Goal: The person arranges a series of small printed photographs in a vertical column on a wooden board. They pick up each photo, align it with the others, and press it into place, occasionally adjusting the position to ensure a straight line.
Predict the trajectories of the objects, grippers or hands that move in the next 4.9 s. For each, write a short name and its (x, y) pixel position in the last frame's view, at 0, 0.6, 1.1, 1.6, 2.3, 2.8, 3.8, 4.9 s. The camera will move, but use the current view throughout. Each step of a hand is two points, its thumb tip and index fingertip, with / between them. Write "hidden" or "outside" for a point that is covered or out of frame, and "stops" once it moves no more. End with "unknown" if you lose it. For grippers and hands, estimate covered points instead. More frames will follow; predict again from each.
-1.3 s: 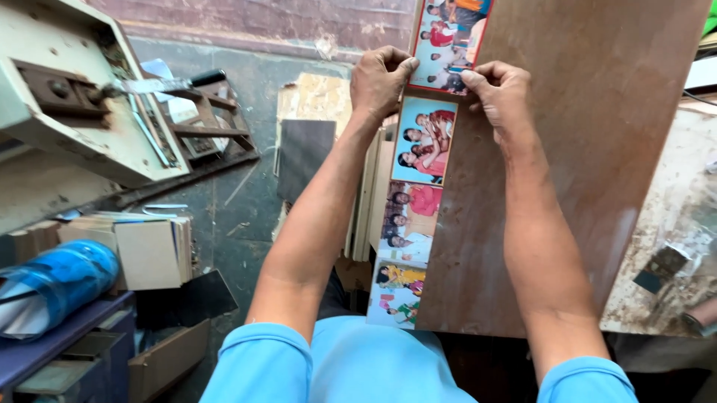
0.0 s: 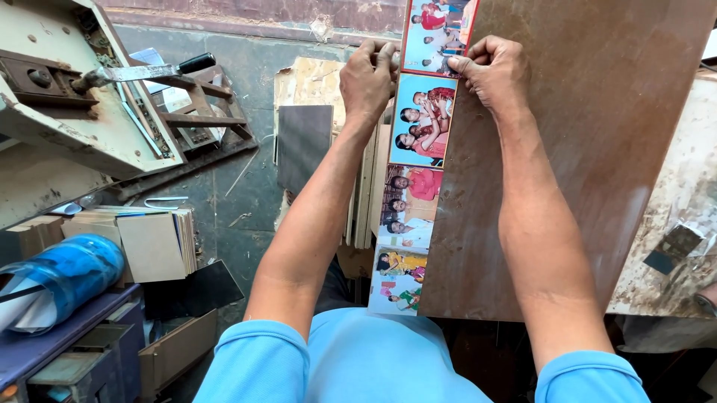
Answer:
red-bordered group photo with blue and orange background: (439, 27) (439, 29) (439, 30) (435, 30) (440, 29) (440, 19) outside outside
left hand: (394, 46)/(395, 53) (411, 64)/(402, 60) (409, 67)/(402, 64) (430, 77)/(396, 42) (417, 66)/(392, 35) outside (449, 11)/outside outside
right hand: (453, 60)/(467, 62) (452, 60)/(464, 64) (450, 63)/(464, 67) (448, 62)/(465, 65) (446, 63)/(465, 68) (439, 65)/(466, 68) outside outside

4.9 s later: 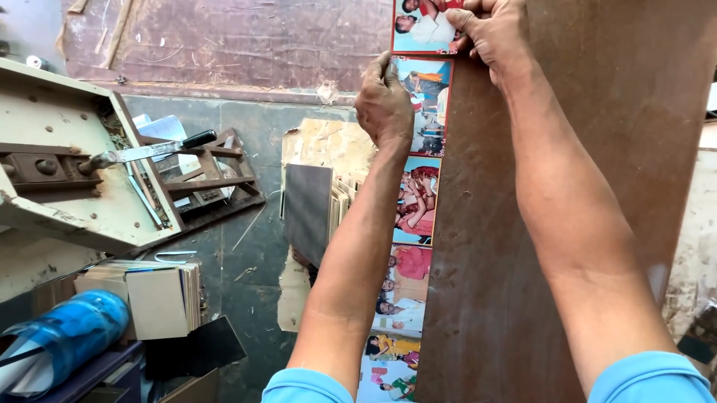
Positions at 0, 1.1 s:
left hand: (390, 65)/(386, 53) (445, 62)/(382, 52)

